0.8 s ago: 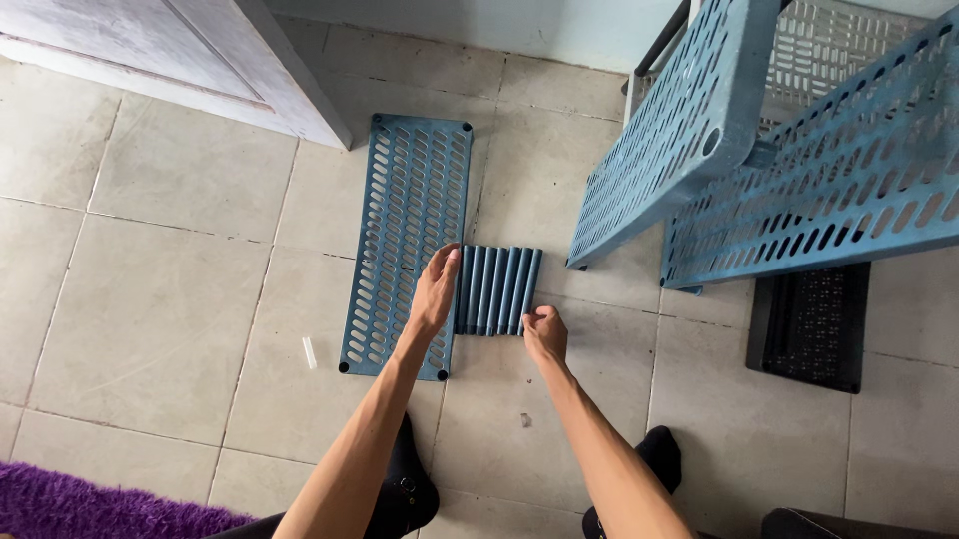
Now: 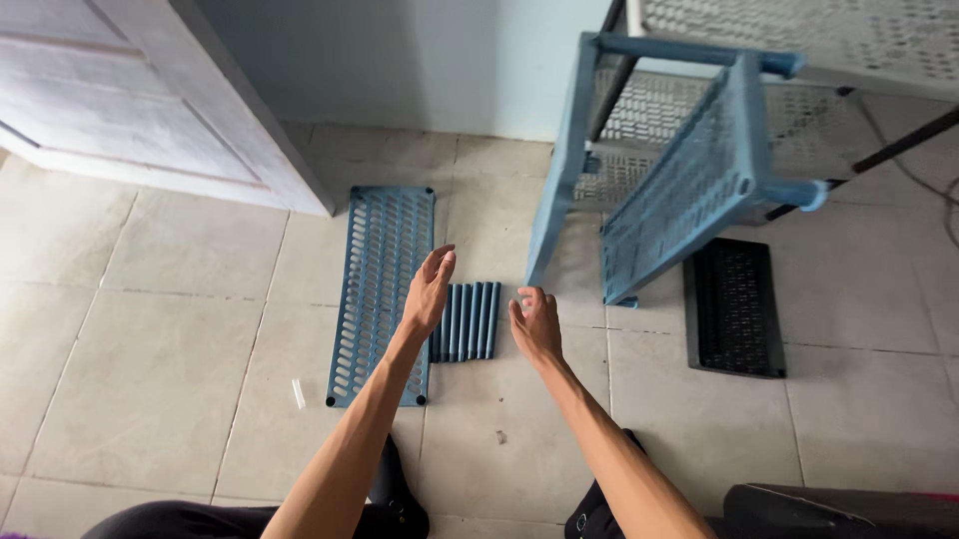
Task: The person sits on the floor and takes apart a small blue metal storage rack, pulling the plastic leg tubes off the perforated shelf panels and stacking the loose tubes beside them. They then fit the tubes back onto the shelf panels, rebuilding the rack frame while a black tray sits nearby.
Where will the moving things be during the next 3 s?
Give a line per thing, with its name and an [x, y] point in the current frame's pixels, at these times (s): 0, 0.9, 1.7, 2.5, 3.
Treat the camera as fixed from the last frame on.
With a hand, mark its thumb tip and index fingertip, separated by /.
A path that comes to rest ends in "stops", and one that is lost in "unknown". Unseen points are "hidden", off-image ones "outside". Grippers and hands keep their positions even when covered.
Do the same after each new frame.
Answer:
partly assembled blue rack: [659, 172] [659, 172] [638, 209] [637, 224] [637, 234]
left hand: [450, 253]/[453, 245] [608, 220]/[567, 135] [592, 236]/[601, 153] [639, 207]/[588, 151] [624, 187]/[600, 110]
right hand: [512, 302]/[522, 290] [711, 238]/[759, 193] [753, 243]/[814, 179] [752, 251]/[821, 192] [752, 226]/[810, 152]

